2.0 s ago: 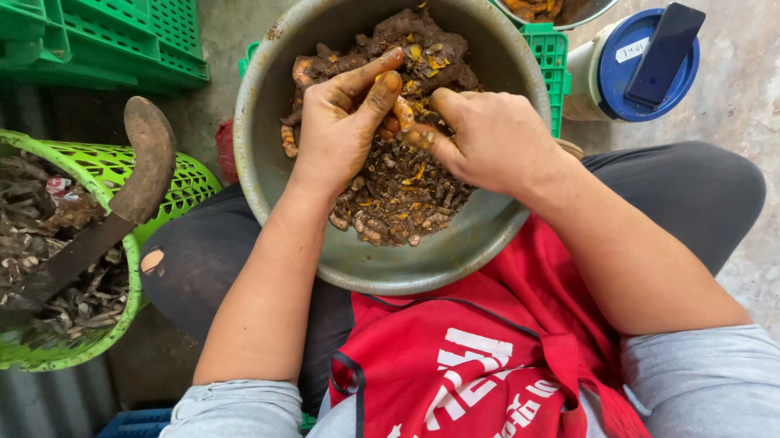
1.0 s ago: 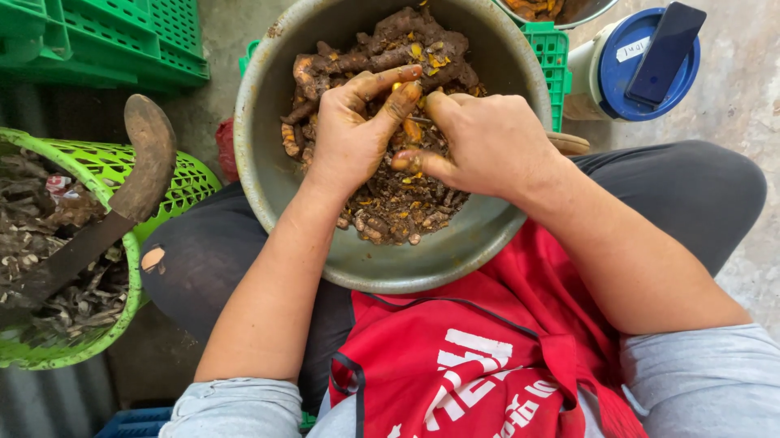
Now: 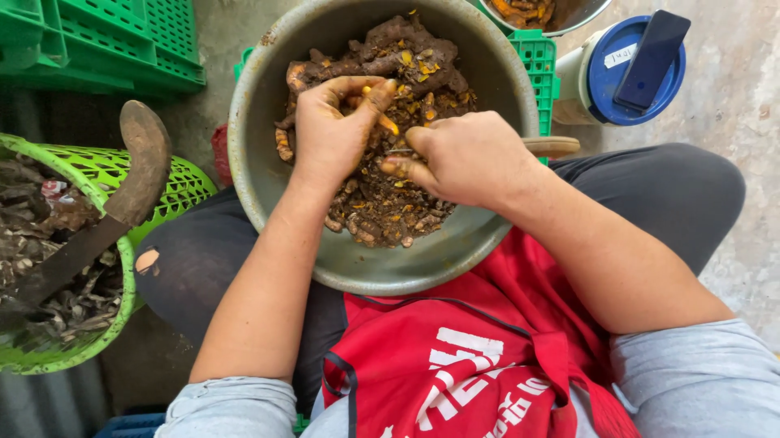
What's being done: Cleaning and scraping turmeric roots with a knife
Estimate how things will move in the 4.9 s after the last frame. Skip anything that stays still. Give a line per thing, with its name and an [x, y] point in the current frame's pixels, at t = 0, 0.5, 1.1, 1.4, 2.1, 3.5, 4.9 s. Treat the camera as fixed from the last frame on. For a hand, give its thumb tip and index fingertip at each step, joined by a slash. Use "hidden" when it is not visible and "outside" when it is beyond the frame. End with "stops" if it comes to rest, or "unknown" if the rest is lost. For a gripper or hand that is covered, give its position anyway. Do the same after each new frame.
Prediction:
small knife with wooden handle: [481, 150] [509, 171] [473, 140] [461, 154] [451, 155] [439, 155] [432, 159]
branched turmeric root: hidden hidden hidden hidden hidden [344, 140] [391, 166]
left hand: [391, 84]/[390, 88] outside [345, 124]/[350, 119] [339, 123]/[347, 112] [357, 112]/[361, 112] [327, 88]/[359, 89] [413, 154]/[408, 127]
right hand: [386, 169]/[435, 155] [429, 196]/[449, 173] [415, 132]/[430, 97] [447, 146]/[443, 101] [449, 175]/[446, 137] [434, 185]/[434, 136] [411, 185]/[430, 152]

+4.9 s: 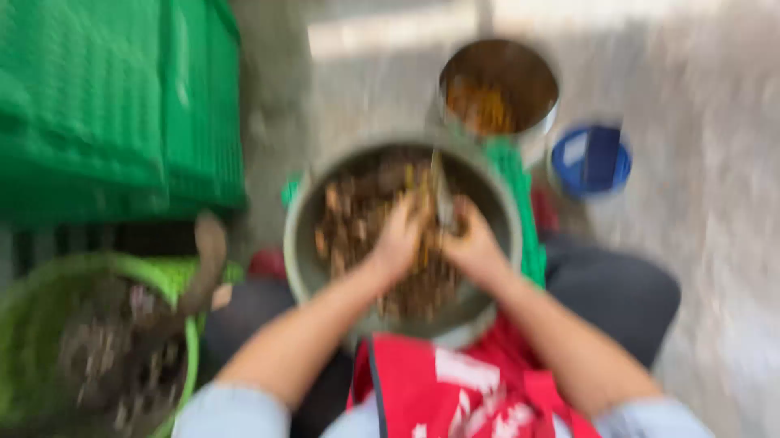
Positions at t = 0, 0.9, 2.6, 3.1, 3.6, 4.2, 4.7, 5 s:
small knife with wooden handle: [445, 213] [432, 185] [434, 198] [419, 193] [441, 167] [403, 208] [420, 187] [425, 190]
branched turmeric root: [412, 219] [399, 213] [606, 308] [544, 303] [382, 183] [387, 165] [385, 170] [388, 174]
left hand: [430, 206]/[424, 191] [397, 168]/[407, 185] [658, 292]/[648, 260] [663, 213]/[596, 186] [385, 158]/[388, 155] [338, 132]/[397, 141] [332, 132]/[397, 141] [336, 138]/[394, 147]
right hand: [429, 234]/[443, 208] [406, 199]/[419, 180] [427, 214]/[436, 192] [406, 205]/[410, 178] [430, 182]/[428, 160] [402, 224]/[388, 193] [429, 218]/[414, 173] [434, 223]/[421, 179]

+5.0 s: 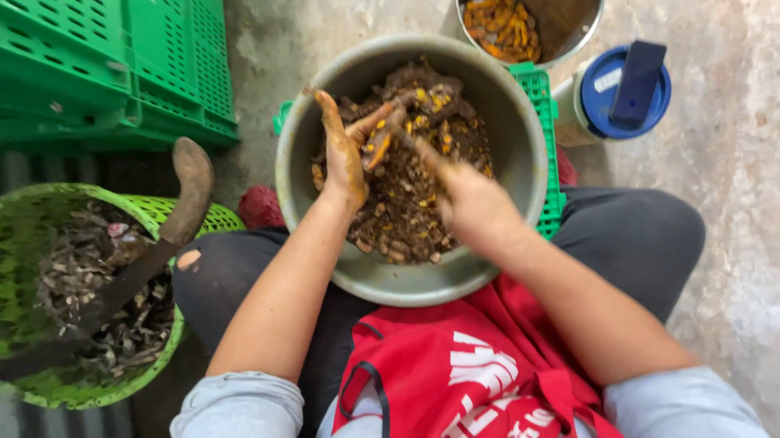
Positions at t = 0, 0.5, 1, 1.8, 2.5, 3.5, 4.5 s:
small knife with wooden handle: [427, 156] [412, 191] [424, 171] [441, 156] [426, 177] [443, 155] [431, 146]
branched turmeric root: [381, 139] [384, 139] [388, 143] [393, 139] [394, 136] [399, 141] [380, 146]
left hand: [316, 99]/[388, 103] [320, 106]/[382, 111] [347, 95]/[399, 112] [395, 170]/[392, 116] [388, 169]/[389, 116] [388, 171]/[380, 89] [376, 154]/[376, 119]
right hand: [439, 194]/[422, 143] [428, 226]/[402, 184] [442, 206]/[418, 160] [455, 197]/[439, 156] [439, 212]/[421, 168] [449, 190]/[436, 151] [434, 174]/[421, 135]

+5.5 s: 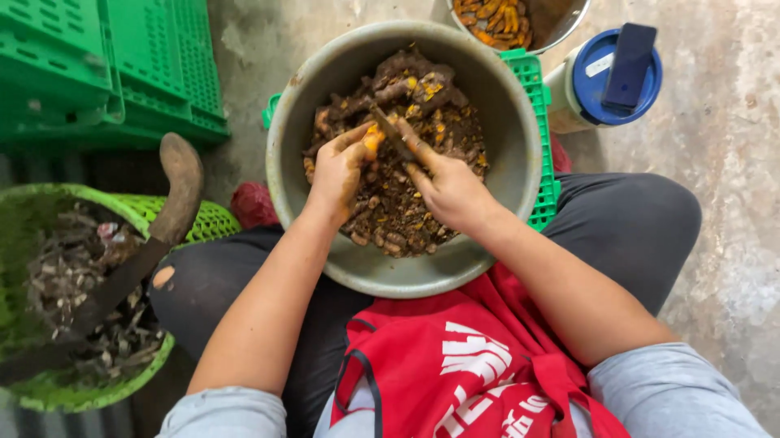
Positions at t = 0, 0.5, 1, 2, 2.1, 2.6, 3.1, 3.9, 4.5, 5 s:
small knife with wooden handle: [407, 153] [428, 123] [410, 128] [423, 129] [422, 133] [417, 129] [387, 163] [407, 149] [400, 153] [453, 123]
branched turmeric root: [369, 142] [380, 141] [379, 144] [369, 130] [365, 127] [367, 134] [365, 127] [363, 112] [366, 120] [366, 108]
left hand: [372, 152]/[372, 124] [375, 160]/[376, 125] [380, 157]/[383, 129] [359, 132]/[366, 123] [357, 132]/[365, 126] [356, 126]/[363, 138] [349, 127]/[356, 147] [346, 109]/[356, 119] [354, 115]/[363, 127] [365, 112]/[363, 121]
right hand: [406, 167]/[392, 120] [424, 132]/[421, 92] [415, 141]/[402, 104] [420, 138]/[410, 95] [423, 150]/[415, 111] [421, 148]/[405, 102] [402, 192]/[378, 151] [412, 162]/[404, 118] [401, 159]/[395, 111] [466, 157]/[447, 106]

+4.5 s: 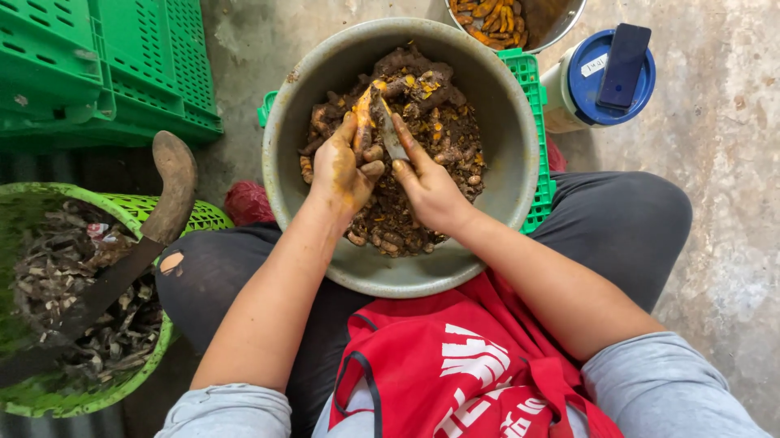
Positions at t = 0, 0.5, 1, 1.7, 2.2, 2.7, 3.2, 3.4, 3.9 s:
small knife with wooden handle: [399, 151] [451, 122] [425, 139] [423, 144] [426, 143] [433, 137] [429, 135] [436, 135] [429, 133]
branched turmeric root: [364, 118] [365, 106] [379, 111] [374, 115] [373, 113] [376, 114] [381, 110] [373, 110] [380, 111]
left hand: [352, 113]/[361, 125] [363, 110]/[361, 119] [370, 115]/[379, 116] [369, 120]/[381, 116] [363, 114]/[376, 112] [361, 116]/[371, 107] [366, 113]/[381, 105] [359, 112]/[372, 107] [367, 113]/[377, 108]
right hand: [400, 157]/[394, 109] [464, 156]/[445, 104] [447, 178]/[431, 127] [425, 163]/[428, 159] [427, 156]/[426, 153] [431, 152]/[435, 148] [436, 142]/[429, 152] [437, 145]/[441, 151] [427, 144]/[435, 147]

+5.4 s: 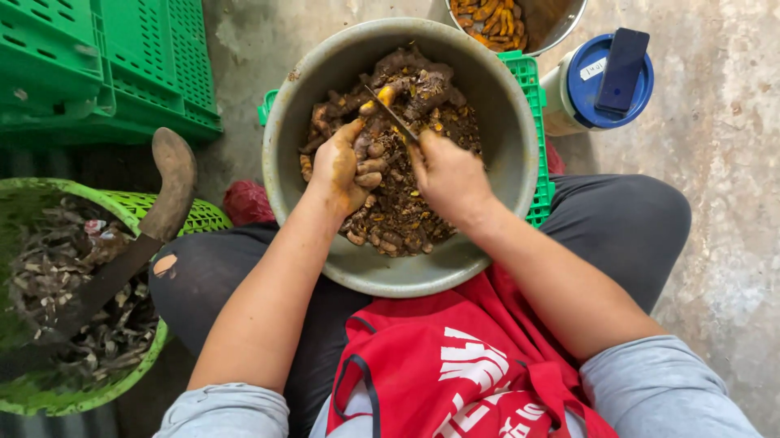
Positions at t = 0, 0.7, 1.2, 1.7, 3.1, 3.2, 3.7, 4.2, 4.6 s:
small knife with wooden handle: [414, 137] [430, 133] [417, 161] [420, 157] [442, 144] [433, 145] [441, 149] [446, 162] [442, 149]
left hand: [361, 120]/[362, 144] [350, 105]/[351, 137] [333, 93]/[363, 117] [342, 103]/[374, 130] [385, 145]/[367, 113] [381, 148]/[368, 105] [364, 146]/[364, 95] [368, 140]/[366, 89] [353, 144]/[371, 108]
right hand: [414, 148]/[416, 156] [428, 150]/[438, 135] [420, 180]/[427, 169] [419, 174]/[428, 166] [440, 162]/[447, 159] [432, 163]/[438, 157] [444, 174]/[458, 163] [449, 181]/[463, 174] [464, 159]/[442, 140]

